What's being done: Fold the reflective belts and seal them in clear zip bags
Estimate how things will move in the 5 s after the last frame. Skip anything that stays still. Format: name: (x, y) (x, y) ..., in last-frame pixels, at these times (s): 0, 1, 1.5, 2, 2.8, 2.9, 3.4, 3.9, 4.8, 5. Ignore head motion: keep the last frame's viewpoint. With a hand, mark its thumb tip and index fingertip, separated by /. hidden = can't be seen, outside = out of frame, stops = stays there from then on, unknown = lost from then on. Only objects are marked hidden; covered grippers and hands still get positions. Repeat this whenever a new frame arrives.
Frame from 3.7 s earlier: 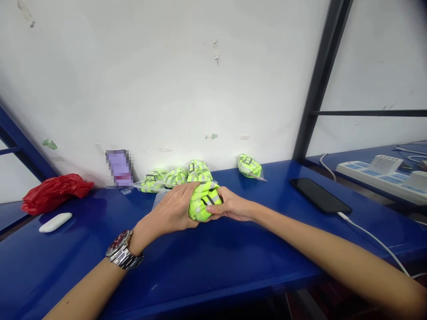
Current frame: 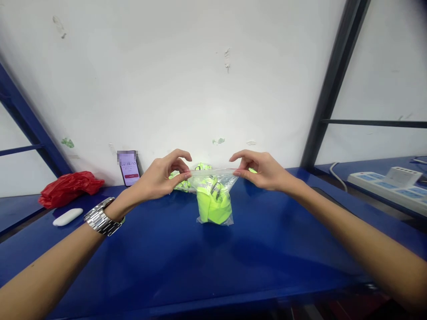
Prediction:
neon yellow reflective belt: (214, 203) (214, 204) (213, 206) (213, 208) stops
clear zip bag: (213, 197) (214, 198) (213, 200) (213, 202) (213, 207) stops
left hand: (192, 176)/(191, 163) (196, 182)/(196, 184) (195, 183)/(193, 187) (202, 183)/(200, 186) (207, 186)/(204, 189) (207, 186)/(205, 189) (204, 184)/(202, 188) (208, 187)/(205, 189) stops
right hand: (235, 174)/(232, 164) (234, 178)/(233, 180) (233, 182)/(234, 183) (228, 182)/(229, 184) (222, 186)/(226, 188) (222, 185)/(225, 188) (222, 183)/(225, 186) (218, 186)/(219, 188) stops

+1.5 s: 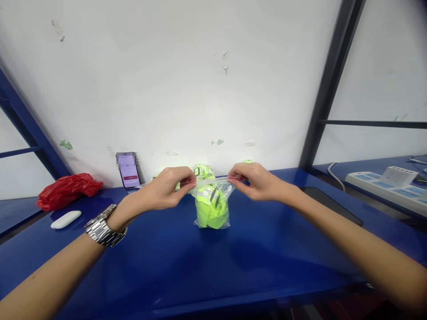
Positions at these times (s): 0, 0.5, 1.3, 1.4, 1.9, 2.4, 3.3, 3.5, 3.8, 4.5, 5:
neon yellow reflective belt: (212, 208) (212, 210) (212, 213) (212, 213) (211, 212) (212, 214) (211, 214) (211, 212) (211, 212) (227, 212) (225, 174)
clear zip bag: (212, 203) (212, 205) (212, 209) (212, 209) (211, 208) (212, 209) (211, 210) (211, 209) (211, 206) (226, 208) (226, 176)
left hand: (194, 185)/(193, 188) (201, 184)/(199, 187) (206, 188)/(204, 190) (207, 187)/(204, 190) (204, 186)/(201, 190) (207, 188)/(205, 191) (208, 189)/(206, 192) (210, 188)/(205, 192) (192, 186)/(188, 191) (212, 182)/(213, 180) (201, 220)/(204, 216)
right hand: (232, 183)/(233, 184) (227, 183)/(228, 185) (222, 187)/(225, 190) (221, 187)/(224, 189) (221, 185)/(225, 187) (217, 188)/(218, 190) (219, 188)/(219, 192) (220, 187)/(220, 190) (229, 188)/(227, 188) (234, 206)/(225, 193) (237, 190)/(227, 173)

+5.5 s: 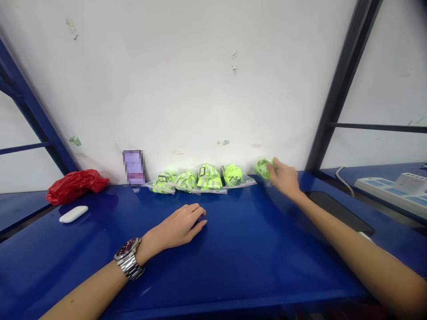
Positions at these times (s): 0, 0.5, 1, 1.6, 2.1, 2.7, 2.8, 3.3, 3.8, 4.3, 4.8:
neon yellow reflective belt: (265, 170) (203, 195) (202, 196) (203, 197) (203, 196) (206, 194) (207, 197) (208, 203) (205, 204) (212, 197) (218, 206)
clear zip bag: (266, 171) (206, 197) (204, 201) (206, 200) (206, 200) (211, 199) (213, 202) (214, 205) (210, 204) (189, 196) (173, 174)
left hand: (205, 221)/(207, 218) (212, 223)/(208, 224) (216, 221)/(210, 222) (210, 219)/(210, 228) (212, 221)/(213, 225) (208, 219)/(209, 222) (208, 218)/(211, 219) (194, 193)/(198, 195) (183, 191)/(178, 203) (167, 184)/(171, 190) (144, 172)/(150, 177)
right hand: (269, 167)/(270, 161) (224, 196)/(225, 200) (218, 211)/(221, 222) (215, 218)/(216, 222) (219, 219)/(219, 222) (225, 203)/(223, 193) (221, 206)/(217, 191) (229, 197)/(227, 190) (218, 212)/(213, 203) (235, 195)/(235, 193) (236, 187)/(231, 181)

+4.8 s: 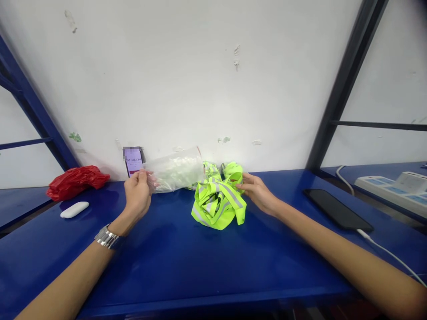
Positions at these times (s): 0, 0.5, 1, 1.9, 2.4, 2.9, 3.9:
neon yellow reflective belt: (218, 203) (222, 207) (224, 206) (217, 216) (230, 195) (224, 202) (212, 213)
clear zip bag: (173, 171) (234, 186) (257, 175) (268, 182) stops
left hand: (144, 168)/(151, 173) (193, 193)/(195, 186) (207, 214)/(201, 185) (201, 207)/(204, 204) (203, 207)/(206, 191) (190, 197)/(197, 194) (186, 183)/(188, 183)
right hand: (236, 184)/(232, 178) (244, 171)/(235, 172) (271, 190)/(255, 178) (219, 212)/(214, 203) (256, 160)/(252, 162) (257, 163)/(258, 166) (218, 177)/(218, 178)

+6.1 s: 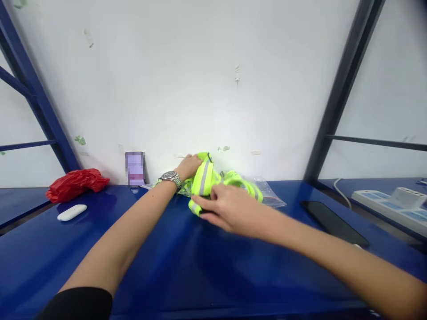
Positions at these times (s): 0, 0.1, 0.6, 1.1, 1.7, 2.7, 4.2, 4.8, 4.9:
neon yellow reflective belt: (212, 183) (211, 197) (214, 193) (212, 195) stops
left hand: (208, 168)/(208, 161) (201, 168)/(203, 167) (225, 229)/(223, 214) (210, 229)/(209, 205) (211, 231)/(211, 208) (210, 228)/(210, 208) (209, 233)/(212, 221) (204, 232)/(203, 212) (202, 229)/(200, 210)
right hand: (204, 217)/(196, 201) (207, 236)/(201, 218) (223, 233)/(221, 223) (234, 224)/(222, 215) (218, 229)/(215, 216) (226, 227)/(220, 209) (225, 233)/(215, 213) (227, 230)/(223, 212) (228, 227)/(225, 210)

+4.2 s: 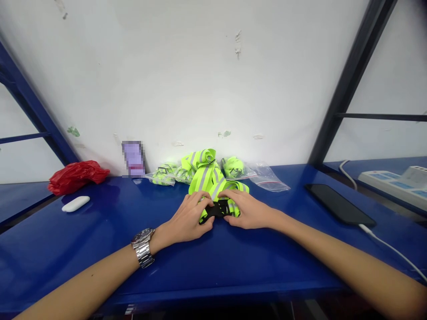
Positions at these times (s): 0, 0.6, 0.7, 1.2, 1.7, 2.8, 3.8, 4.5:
left hand: (211, 218)/(214, 207) (206, 217)/(204, 198) (204, 215)/(201, 196) (205, 212)/(200, 191) (205, 213)/(202, 190) (212, 225)/(212, 197) unknown
right hand: (228, 218)/(217, 199) (229, 215)/(225, 198) (230, 212)/(227, 196) (235, 204)/(234, 187) (235, 206)/(232, 189) (231, 218)/(226, 198) (231, 215)/(223, 195) (207, 222)/(201, 212)

